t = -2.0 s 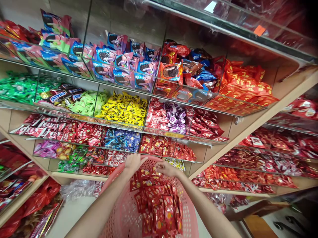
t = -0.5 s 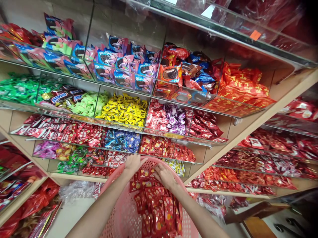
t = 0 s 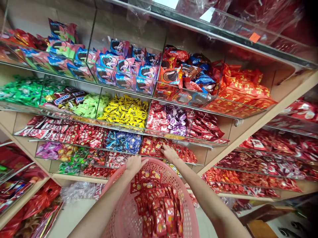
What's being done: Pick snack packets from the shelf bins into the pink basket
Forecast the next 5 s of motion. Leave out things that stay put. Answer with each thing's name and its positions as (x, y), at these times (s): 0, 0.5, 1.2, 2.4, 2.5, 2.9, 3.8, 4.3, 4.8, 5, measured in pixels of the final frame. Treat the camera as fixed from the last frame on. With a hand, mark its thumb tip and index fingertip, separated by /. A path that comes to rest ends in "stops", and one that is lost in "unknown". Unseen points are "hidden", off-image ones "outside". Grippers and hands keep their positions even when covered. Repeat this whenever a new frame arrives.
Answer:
red snack packet: hidden hidden hidden (161, 154) (161, 155) (162, 160) (162, 170) hidden hidden hidden
right hand: (164, 152)/(161, 152) (165, 154)/(164, 155) (155, 174)/(154, 177) (158, 151)/(160, 153) (159, 151)/(161, 154) (162, 157)/(162, 162) (161, 169)/(163, 174) (164, 157)/(165, 162) (159, 150)/(164, 151) (158, 151)/(164, 150)

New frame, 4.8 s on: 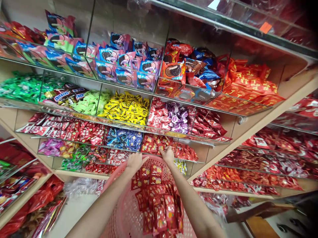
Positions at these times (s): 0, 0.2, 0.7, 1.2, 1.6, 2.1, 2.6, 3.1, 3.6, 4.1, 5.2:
red snack packet: (162, 148) (162, 148) (162, 148) (162, 148) (168, 149) (140, 176) (139, 174) (139, 174) hidden hidden hidden
red snack packet: hidden hidden hidden hidden hidden hidden hidden hidden hidden (157, 149) (155, 165)
right hand: (160, 148)/(165, 149) (160, 149)/(166, 148) (159, 150)/(164, 149) (159, 150)/(163, 150) (166, 148)/(169, 148) (143, 173)/(145, 176) (142, 171)/(143, 170) (143, 171)/(143, 170) (152, 161)/(149, 164) (154, 149)/(157, 153) (161, 168)/(162, 169)

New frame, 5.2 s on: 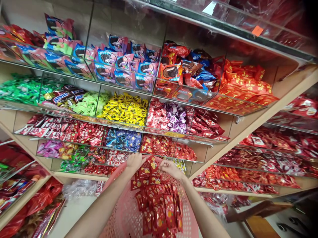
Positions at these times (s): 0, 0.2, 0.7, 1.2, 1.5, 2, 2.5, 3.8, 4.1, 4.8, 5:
red snack packet: (155, 165) (156, 171) (148, 173) hidden hidden hidden hidden hidden hidden hidden hidden
red snack packet: hidden hidden hidden hidden hidden (147, 149) (151, 156) (171, 177) stops
left hand: (147, 157)/(140, 158) (148, 157)/(140, 158) (148, 157)/(139, 158) (147, 157)/(140, 158) (144, 157)/(135, 158) (140, 156)/(133, 158) (141, 153)/(134, 159) (150, 156)/(141, 163) (152, 159)/(144, 160) (116, 202)/(117, 184) (114, 196)/(117, 179)
right hand: (160, 167)/(161, 168) (160, 174)/(160, 174) (152, 177)/(150, 179) unknown

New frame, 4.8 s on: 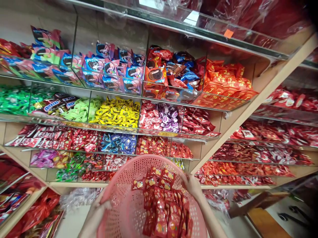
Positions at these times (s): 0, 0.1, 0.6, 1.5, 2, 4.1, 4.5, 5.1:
pink plastic basket: (151, 204) (148, 203) (148, 200) (148, 196) (146, 195) (147, 200) stops
red snack packet: hidden hidden hidden hidden (148, 149) (154, 152) (145, 171) hidden
right hand: (181, 174)/(182, 177) (181, 176)/(181, 174) (182, 177)/(181, 173) (180, 180)/(179, 179) (149, 149)/(151, 150) (159, 150)/(161, 148) (147, 168)/(147, 167) (148, 150)/(154, 144)

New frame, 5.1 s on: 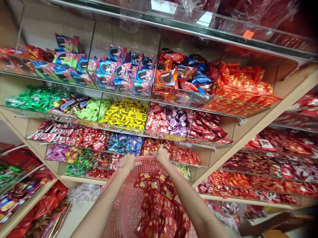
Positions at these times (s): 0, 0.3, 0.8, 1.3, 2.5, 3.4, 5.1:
red snack packet: (156, 153) (155, 153) (153, 158) (148, 174) hidden hidden hidden
red snack packet: hidden hidden hidden hidden (152, 150) (154, 159) hidden
right hand: (153, 152)/(160, 147) (154, 152)/(159, 147) (152, 161)/(154, 155) (150, 176)/(148, 173) (150, 147)/(151, 150) (154, 155)/(154, 157) unknown

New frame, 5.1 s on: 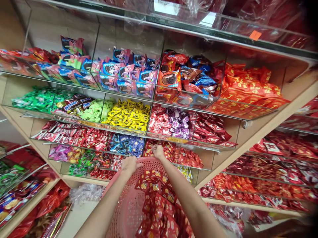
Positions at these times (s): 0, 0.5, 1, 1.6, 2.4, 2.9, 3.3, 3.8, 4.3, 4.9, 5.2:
red snack packet: hidden (166, 156) (167, 172) (163, 176) hidden hidden hidden hidden hidden hidden hidden
red snack packet: hidden hidden hidden hidden (159, 155) (161, 151) (159, 152) (163, 158) (166, 163) (167, 173) (166, 175)

